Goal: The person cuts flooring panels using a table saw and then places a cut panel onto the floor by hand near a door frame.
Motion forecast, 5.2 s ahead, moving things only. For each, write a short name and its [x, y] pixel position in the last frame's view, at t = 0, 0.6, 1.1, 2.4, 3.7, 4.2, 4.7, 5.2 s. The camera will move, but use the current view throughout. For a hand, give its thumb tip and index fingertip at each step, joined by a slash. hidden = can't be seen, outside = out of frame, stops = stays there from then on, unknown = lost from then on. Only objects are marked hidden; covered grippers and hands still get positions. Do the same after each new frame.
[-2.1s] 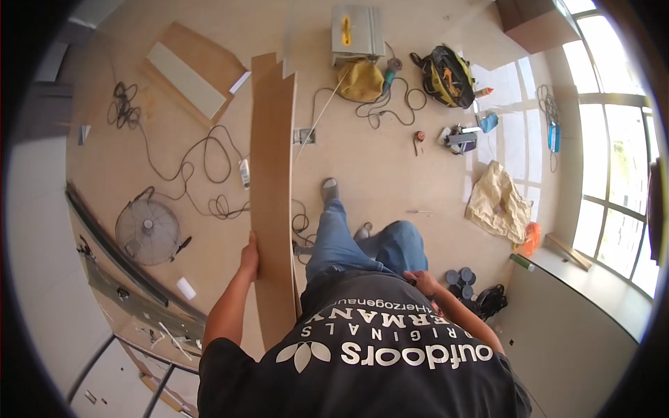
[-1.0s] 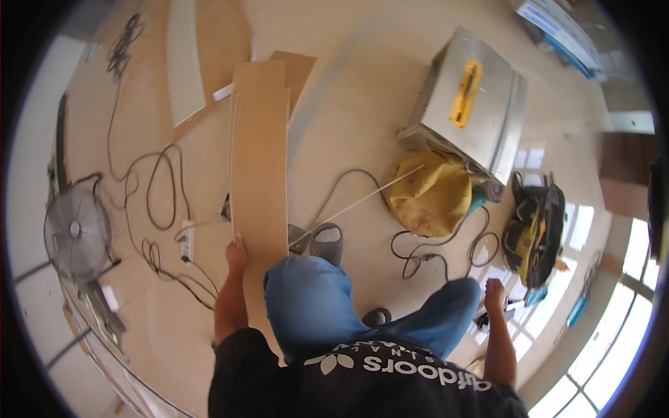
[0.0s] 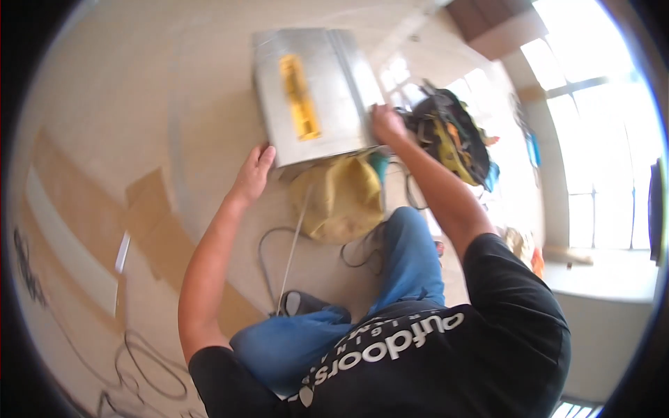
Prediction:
long wood-look flooring plank: [193, 266] [193, 266] [227, 297] [231, 285] hidden [478, 93] [425, 47] [359, 54]
left hand: [271, 149]/[272, 148] [228, 249]/[221, 240] [263, 329]/[239, 337] [272, 368]/[266, 369] unknown
right hand: [371, 113]/[380, 114] [320, 38]/[325, 31] [303, 33]/[309, 35] [417, 237]/[422, 225] [603, 275]/[598, 288] [548, 143]/[543, 131] [483, 69]/[476, 62] [429, 66]/[421, 67]

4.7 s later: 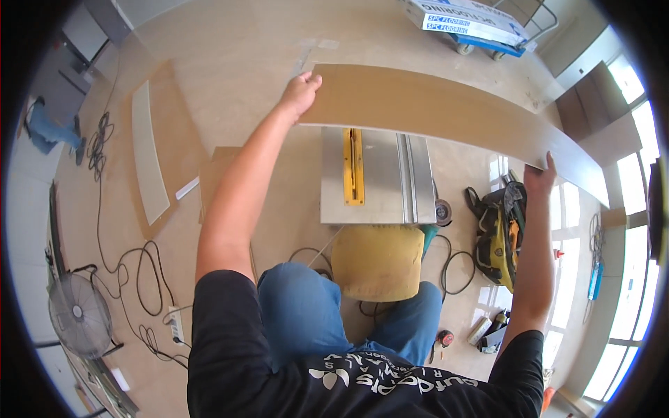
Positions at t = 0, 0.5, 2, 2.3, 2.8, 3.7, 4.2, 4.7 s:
long wood-look flooring plank: [465, 110] [428, 118] [433, 127] [424, 121] [432, 128] [433, 128] [424, 128] [425, 131]
left hand: [319, 77]/[314, 75] [334, 98]/[326, 86] unknown
right hand: [547, 153]/[542, 145] [504, 144]/[497, 143] [495, 143]/[492, 141] [495, 144]/[492, 142] [496, 145]/[493, 142] [498, 147]/[494, 144] [497, 149]/[493, 146] [496, 153]/[493, 150]

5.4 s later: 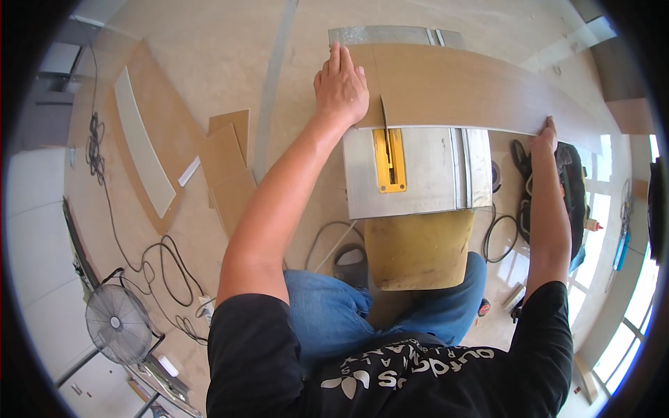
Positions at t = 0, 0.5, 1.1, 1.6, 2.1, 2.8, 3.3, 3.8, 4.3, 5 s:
long wood-look flooring plank: [473, 90] [479, 98] [476, 106] [480, 115] [479, 121] [487, 131] [487, 137] [494, 183] [549, 358] [488, 359]
small narrow plank offcut: hidden hidden hidden hidden hidden hidden [376, 143] [352, 168] [301, 165] [250, 203]
left hand: [359, 69]/[341, 49] [366, 77]/[347, 56] [363, 88]/[345, 66] [368, 98]/[348, 74] [367, 107]/[347, 81] [370, 117]/[350, 91] [371, 127]/[350, 100] [350, 143]/[336, 117] [297, 149]/[299, 143] [235, 143]/[234, 148]
right hand: [548, 116]/[544, 112] [553, 124]/[549, 120] [552, 132]/[548, 126] [555, 139]/[551, 135] [553, 143]/[550, 139] [556, 150]/[554, 147] [557, 154]/[553, 150] [565, 193]/[561, 194] [592, 348]/[589, 343] [489, 361]/[486, 360]

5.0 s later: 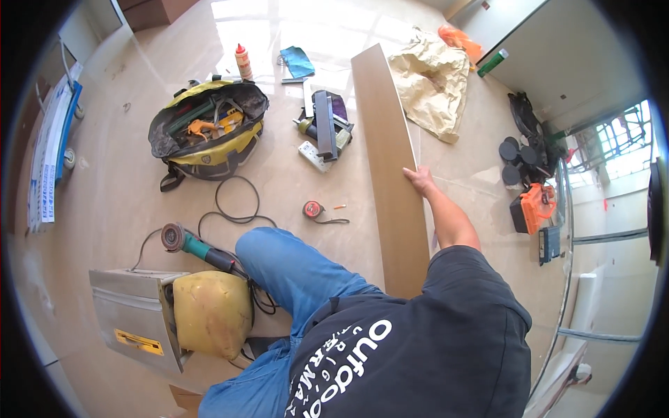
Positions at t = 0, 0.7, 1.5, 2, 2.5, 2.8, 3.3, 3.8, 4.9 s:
long wood-look flooring plank: [395, 178] [317, 108] stops
wood-look flooring plank: [207, 413] [207, 413] [289, 409] [282, 401] [275, 391] outside outside outside [102, 318]
small narrow plank offcut: [212, 404] outside [329, 416] [329, 416] [329, 416] [329, 416] [329, 416] [329, 416] hidden
left hand: [173, 404]/[179, 403] outside [305, 396]/[309, 408] [298, 384]/[306, 400] [304, 377]/[308, 379] [291, 411]/[295, 409] unknown
right hand: [404, 170]/[406, 171] [399, 175]/[396, 172] [262, 162]/[264, 156] [242, 202]/[240, 197] [247, 205]/[252, 201] [245, 196]/[244, 190] [176, 226]/[173, 221] [143, 360]/[136, 347] [93, 225]/[93, 224]

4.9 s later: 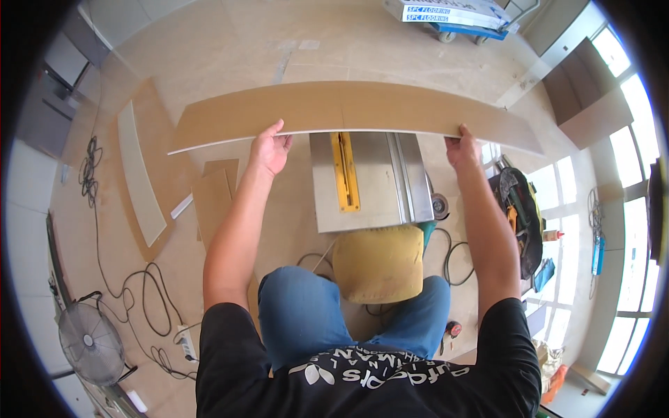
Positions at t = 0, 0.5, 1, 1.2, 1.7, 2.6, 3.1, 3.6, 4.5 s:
wood-look flooring plank: [355, 107] [355, 114] [352, 115] [351, 115] [351, 117] [357, 128] [358, 137] [362, 146] [363, 163]
left hand: [276, 120]/[278, 116] [295, 135]/[294, 132] [298, 136]/[296, 134] [298, 137]/[295, 134] [298, 139]/[295, 137] [298, 152]/[295, 149] [299, 162]/[297, 159] [300, 172]/[298, 169] [302, 191]/[299, 187]
right hand: [462, 124]/[460, 120] [423, 134]/[423, 134] stops

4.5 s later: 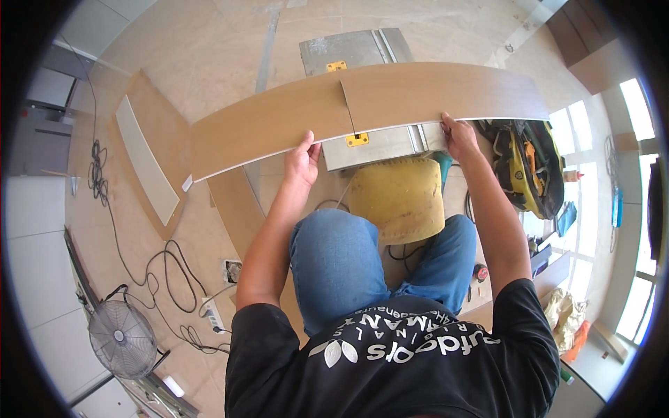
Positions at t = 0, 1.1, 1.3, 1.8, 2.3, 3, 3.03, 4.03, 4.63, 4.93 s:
wood-look flooring plank: [368, 98] [469, 146] [510, 230] [512, 326] [525, 303] hidden hidden hidden hidden hidden
long wood-look flooring plank: [240, 217] [240, 217] [240, 217] [240, 217] [240, 217] [240, 217] [240, 217] [102, 274] hidden [88, 100]
half-length plank offcut: hidden [273, 141] [239, 140] [198, 155] [192, 249] [211, 284] [213, 290] stops
left hand: [308, 133]/[305, 130] [280, 150]/[283, 152] [246, 149]/[249, 148] [214, 173]/[214, 165] [190, 271]/[193, 271] [225, 309]/[216, 309] [227, 311]/[217, 310] [100, 306]/[102, 299] [27, 239]/[24, 222] [84, 174]/[83, 158]
right hand: [444, 113]/[443, 117] [487, 161]/[488, 153] [532, 246]/[532, 236] [505, 343]/[509, 338] [511, 309]/[511, 309] [524, 247]/[524, 250] [519, 245]/[520, 247] [516, 190]/[516, 184] [515, 158]/[515, 151] [489, 69]/[482, 62]

